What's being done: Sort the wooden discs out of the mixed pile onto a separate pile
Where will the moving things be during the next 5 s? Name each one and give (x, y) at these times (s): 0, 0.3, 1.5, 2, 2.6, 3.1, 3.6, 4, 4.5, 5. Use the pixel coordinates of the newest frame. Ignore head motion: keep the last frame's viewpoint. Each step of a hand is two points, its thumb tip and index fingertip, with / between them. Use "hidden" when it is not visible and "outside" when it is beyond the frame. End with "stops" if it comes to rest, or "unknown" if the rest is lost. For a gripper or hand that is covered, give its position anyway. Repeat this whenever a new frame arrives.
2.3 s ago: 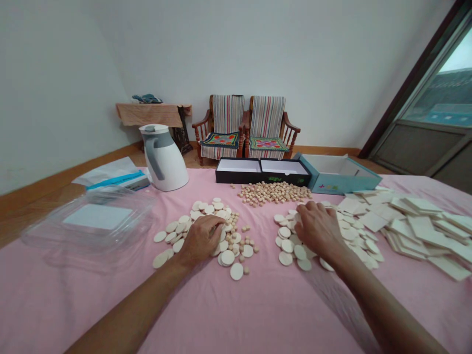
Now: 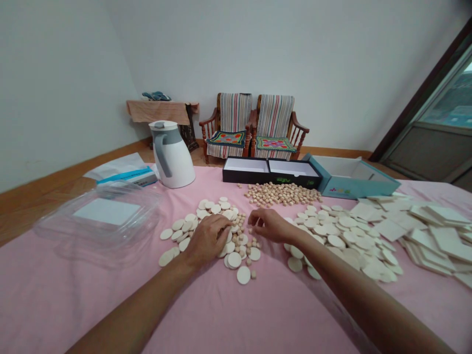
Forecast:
round wooden disc: (254, 254) (254, 254) (254, 254) (254, 254) (254, 254) (254, 254) (254, 253) (303, 232) hidden hidden
left hand: (230, 228)/(235, 228) (229, 228)/(235, 228) (229, 228)/(234, 228) (229, 228)/(233, 229) (229, 228)/(234, 228) (229, 227)/(234, 228) (230, 228)/(234, 229) (229, 228)/(234, 228) (221, 215)/(225, 212) (228, 198)/(228, 201)
right hand: (257, 228)/(251, 226) (257, 232)/(249, 231) (269, 217)/(266, 214) (260, 242)/(248, 243) (261, 234)/(254, 233) (267, 221)/(261, 215) (264, 258)/(255, 249) (316, 238)/(303, 231) (283, 230)/(276, 226) (276, 243)/(270, 244)

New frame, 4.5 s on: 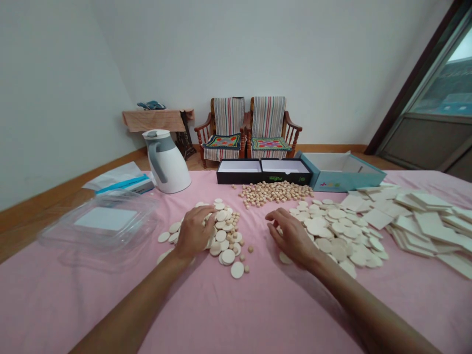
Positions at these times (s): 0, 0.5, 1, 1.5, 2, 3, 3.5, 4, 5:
left hand: (214, 215)/(217, 212) (222, 199)/(222, 202) (233, 213)/(236, 212) (244, 219)/(246, 223) (237, 210)/(241, 210) (250, 194)/(251, 190) (252, 220)/(257, 220) (251, 196)/(253, 191) (233, 236)/(237, 231)
right hand: (272, 225)/(266, 222) (266, 238)/(261, 240) (266, 238)/(261, 241) (267, 236)/(263, 240) (274, 227)/(268, 226) (275, 229)/(269, 230) (275, 230)/(270, 231) (275, 230)/(269, 231) (268, 211)/(262, 213)

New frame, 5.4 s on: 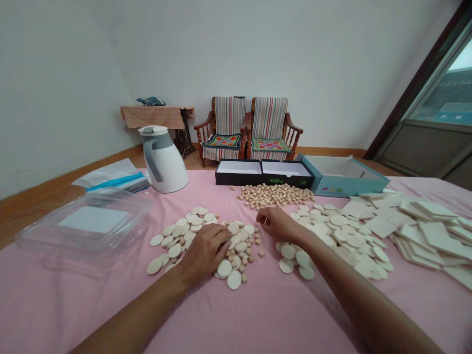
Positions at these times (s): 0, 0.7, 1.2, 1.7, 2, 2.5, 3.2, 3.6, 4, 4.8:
round wooden disc: (249, 229) (249, 229) (249, 229) (249, 229) (249, 229) (249, 229) (249, 228) (254, 227) (323, 219) hidden
right hand: (266, 224)/(259, 224) (265, 216)/(260, 215) (259, 234)/(256, 233) (264, 233)/(259, 234) (266, 238)/(259, 239) (260, 223)/(253, 224) (256, 232)/(247, 229) (259, 231)/(249, 225) (322, 221)/(311, 210) (271, 199)/(264, 194)

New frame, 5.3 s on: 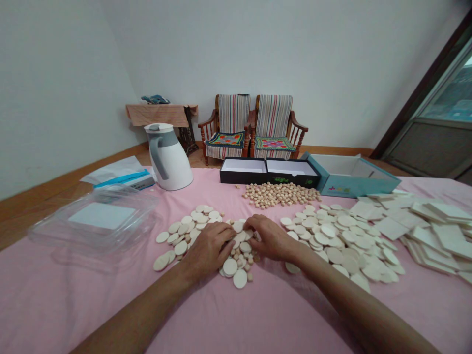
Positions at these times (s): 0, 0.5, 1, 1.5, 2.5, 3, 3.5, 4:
round wooden disc: (249, 235) (320, 224) hidden hidden hidden hidden hidden hidden
small wooden bead: (267, 252) (267, 252) (263, 247) (270, 197) hidden hidden hidden hidden
right hand: (254, 239)/(247, 232) (318, 227)/(311, 217) (269, 250)/(262, 255) (275, 202)/(268, 199) (262, 230)/(258, 232) (261, 226)/(254, 224) (258, 237)/(252, 239) (269, 237)/(266, 241)

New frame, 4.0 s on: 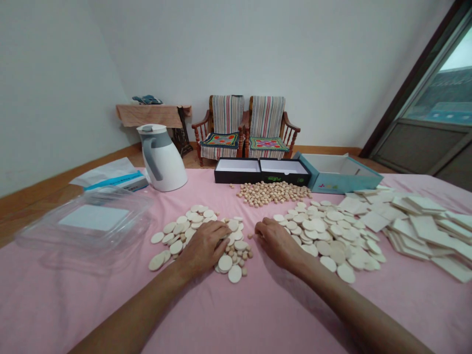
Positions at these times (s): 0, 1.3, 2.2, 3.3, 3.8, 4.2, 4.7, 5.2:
left hand: (229, 240)/(235, 234) (229, 240)/(236, 234) (229, 234)/(233, 227) (244, 196)/(244, 192) (239, 218)/(238, 215) (244, 199)/(244, 190) (234, 214)/(235, 218) (245, 201)/(244, 198)
right hand: (263, 234)/(260, 238) (251, 237)/(246, 242) (267, 236)/(266, 242) (270, 236)/(269, 243) (269, 237)/(269, 244) stops

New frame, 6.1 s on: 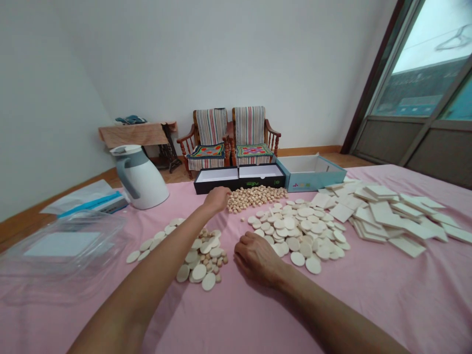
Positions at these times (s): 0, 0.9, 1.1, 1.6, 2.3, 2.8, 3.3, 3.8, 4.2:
left hand: (229, 196)/(233, 197) (244, 200)/(247, 194) (225, 225)/(229, 217) (192, 238)/(195, 234) (192, 241)/(197, 238) (191, 246)/(197, 241) stops
right hand: (236, 254)/(240, 259) (239, 252)/(241, 255) (265, 235)/(263, 238) (305, 235)/(298, 236) (286, 214)/(282, 212) (248, 211)/(244, 212) (243, 201)/(237, 200) (222, 239)/(213, 234) (243, 224)/(237, 219)

